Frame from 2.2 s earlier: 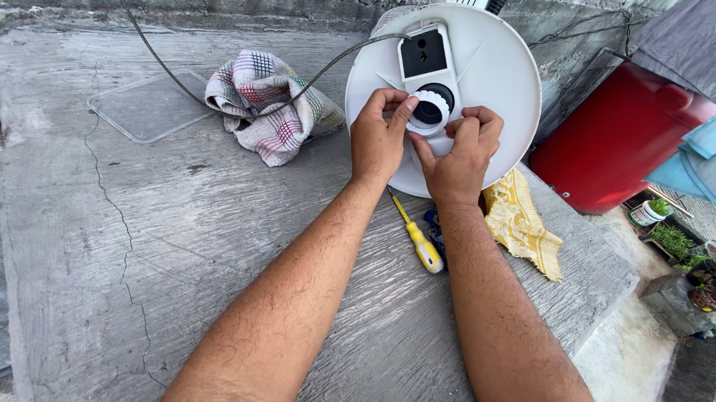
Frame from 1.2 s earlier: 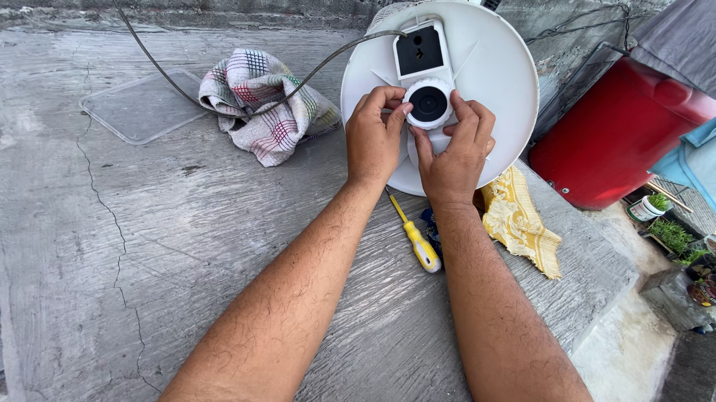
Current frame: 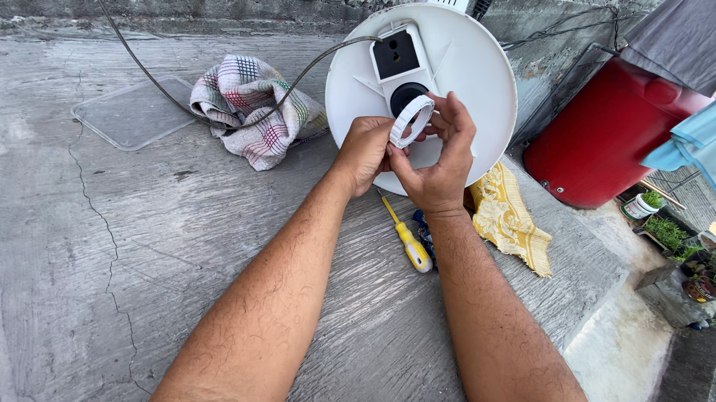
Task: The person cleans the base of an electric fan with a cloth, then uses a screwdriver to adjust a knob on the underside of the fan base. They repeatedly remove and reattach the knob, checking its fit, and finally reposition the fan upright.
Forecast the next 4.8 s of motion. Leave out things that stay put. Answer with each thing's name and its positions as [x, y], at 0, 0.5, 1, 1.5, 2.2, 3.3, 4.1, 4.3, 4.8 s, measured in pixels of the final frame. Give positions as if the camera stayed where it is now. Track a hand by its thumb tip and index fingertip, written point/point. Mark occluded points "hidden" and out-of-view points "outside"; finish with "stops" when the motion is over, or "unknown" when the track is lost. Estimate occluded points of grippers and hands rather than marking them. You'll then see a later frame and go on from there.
white plastic ring nut: [412, 121] [410, 110] [411, 109] [411, 108] [422, 101] [410, 105] stops
left hand: [400, 119]/[411, 136] [392, 108]/[391, 104] [389, 108]/[387, 102] [392, 105]/[391, 101] [407, 107]/[404, 92] [393, 117]/[388, 111] [392, 106]/[394, 105] [391, 100]/[393, 97] [396, 100]/[390, 104]
right hand: [394, 144]/[444, 95] [402, 138]/[430, 85] [398, 134]/[434, 91] [393, 132]/[438, 98] [420, 120]/[445, 82] [426, 132]/[428, 83] [430, 129]/[426, 85] [418, 130]/[431, 88] [403, 135]/[433, 94]

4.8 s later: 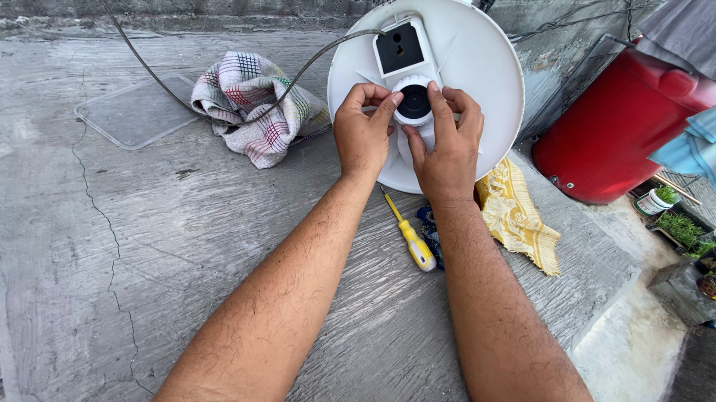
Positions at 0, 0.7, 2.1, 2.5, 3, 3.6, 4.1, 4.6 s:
white electric fan with blue blades: [430, 89] [430, 89] [452, 37] [452, 39] [457, 40] [449, 41] stops
white plastic ring nut: [414, 100] [417, 102] [401, 85] [399, 91] [401, 89] [410, 86] [416, 83] [381, 107]
left hand: [399, 94]/[393, 98] [410, 89]/[394, 96] [419, 82]/[379, 67] [411, 73]/[391, 93] [414, 71]/[388, 85] [425, 76]/[390, 68] [426, 98]/[405, 61] [388, 95]/[357, 78]
right hand: [407, 130]/[438, 88] [405, 131]/[443, 105] [407, 62]/[380, 75] [412, 62]/[377, 72] [422, 57]/[381, 71] [411, 62]/[380, 74] [414, 61]/[382, 71] [419, 59]/[383, 72]

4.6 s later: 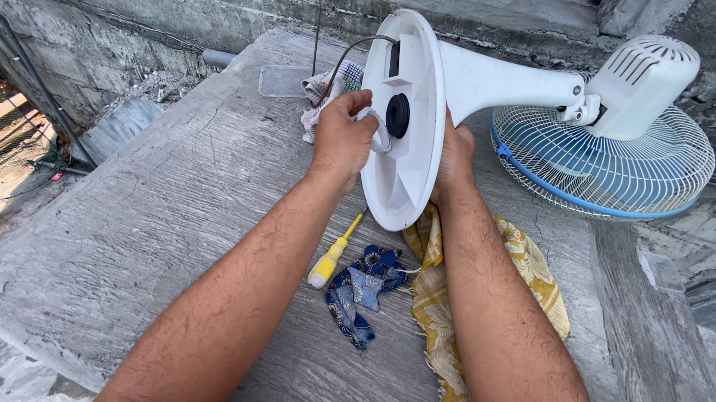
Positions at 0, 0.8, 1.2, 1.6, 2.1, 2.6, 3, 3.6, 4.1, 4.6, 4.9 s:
white electric fan with blue blades: [528, 108] [473, 110] [467, 115] [421, 128] [380, 140] [353, 166] stops
white plastic ring nut: [377, 132] [371, 160] [362, 153] [332, 171] [303, 199] [295, 229] [297, 236] [333, 184] [343, 187] [348, 188] [350, 189]
left hand: [376, 119]/[367, 97] [395, 129]/[376, 116] [390, 121]/[371, 139] [360, 138]/[333, 121] [307, 170]/[315, 153] [296, 206]/[321, 224] [286, 209]/[306, 221] [317, 188]/[323, 167] [325, 188]/[330, 172] [330, 189]/[333, 179] [327, 182]/[331, 176]
right hand: [441, 103]/[427, 112] [499, 53]/[475, 66] [479, 51]/[466, 80] [473, 88]/[461, 111] [487, 115]/[468, 131] [387, 336]/[443, 345] [264, 247]/[293, 204] [327, 217]/[324, 162] [344, 221]/[347, 172] [360, 226]/[348, 175] [355, 229]/[362, 188]

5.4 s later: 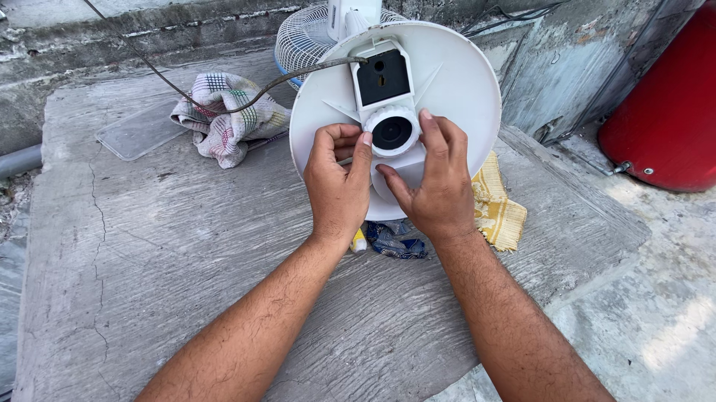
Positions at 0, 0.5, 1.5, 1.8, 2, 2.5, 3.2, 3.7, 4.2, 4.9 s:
left hand: [367, 137]/[358, 133] [359, 143]/[360, 128] [363, 152]/[364, 127] [365, 154]/[365, 127] [368, 156]/[368, 123] [374, 159]/[367, 126] [377, 154]/[371, 126] [376, 155]/[373, 126] stops
right hand: [384, 168]/[424, 127] [389, 163]/[424, 136] [390, 172]/[422, 121] [389, 172]/[427, 116] [388, 168]/[427, 119] [377, 147]/[421, 112] [380, 149]/[423, 112] [378, 150]/[423, 112] [379, 146]/[423, 106] [390, 159]/[417, 108]

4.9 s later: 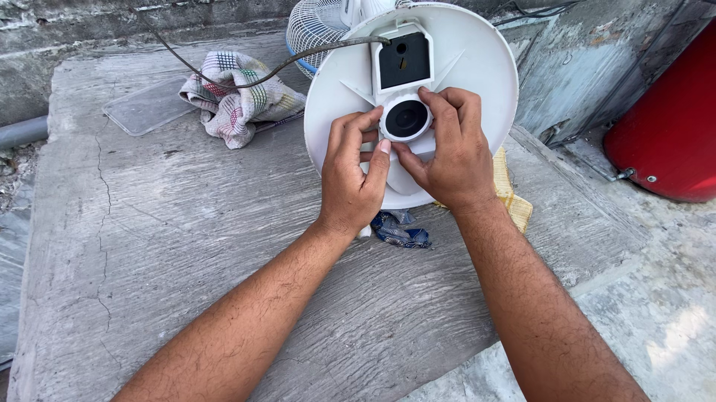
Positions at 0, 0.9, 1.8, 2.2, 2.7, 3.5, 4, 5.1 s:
white electric fan with blue blades: [406, 89] [406, 89] [406, 89] [406, 89] [406, 89] [403, 80] [412, 71] [464, 15]
white plastic ring nut: [406, 117] [407, 116] [413, 112] [415, 112] [418, 108] [408, 112] [432, 115] hidden
left hand: [385, 142]/[381, 110] [401, 152]/[378, 108] [407, 158]/[380, 110] [417, 160]/[387, 103] [421, 161]/[392, 99] [291, 71]/[296, 59] [314, 116]/[336, 118] [488, 70]/[506, 64]
right hand: [398, 142]/[430, 90] [395, 138]/[432, 91] [391, 133]/[444, 86] [388, 131]/[445, 92] [390, 127]/[448, 90] [382, 138]/[446, 82] [399, 125]/[461, 91] [524, 62]/[537, 39]

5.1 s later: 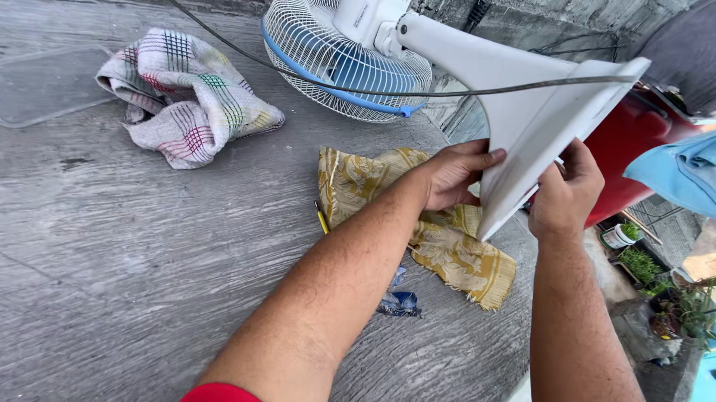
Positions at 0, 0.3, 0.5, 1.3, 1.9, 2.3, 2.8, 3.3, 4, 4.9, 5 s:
white electric fan with blue blades: [481, 84] [484, 90] [481, 82] [462, 80] [460, 78] [453, 78] [451, 87] [472, 65] [496, 130] [479, 150] [467, 156]
left hand: [504, 151]/[510, 145] [514, 156]/[518, 147] [490, 96]/[504, 111] [500, 80]/[507, 94] [479, 67]/[505, 82] [490, 63]/[497, 79] [443, 44]/[464, 58] outside/[470, 14] [558, 134]/[543, 77] [451, 108]/[450, 114] [442, 132]/[440, 134]
right hand: [542, 154]/[553, 135] [554, 156]/[560, 140] [553, 160]/[558, 146] [517, 165]/[547, 146] [660, 84]/[647, 71] [611, 63]/[606, 73] [546, 92]/[543, 78] [589, 134]/[568, 107] [452, 185]/[480, 154] [445, 197]/[473, 164] [443, 197]/[471, 167]

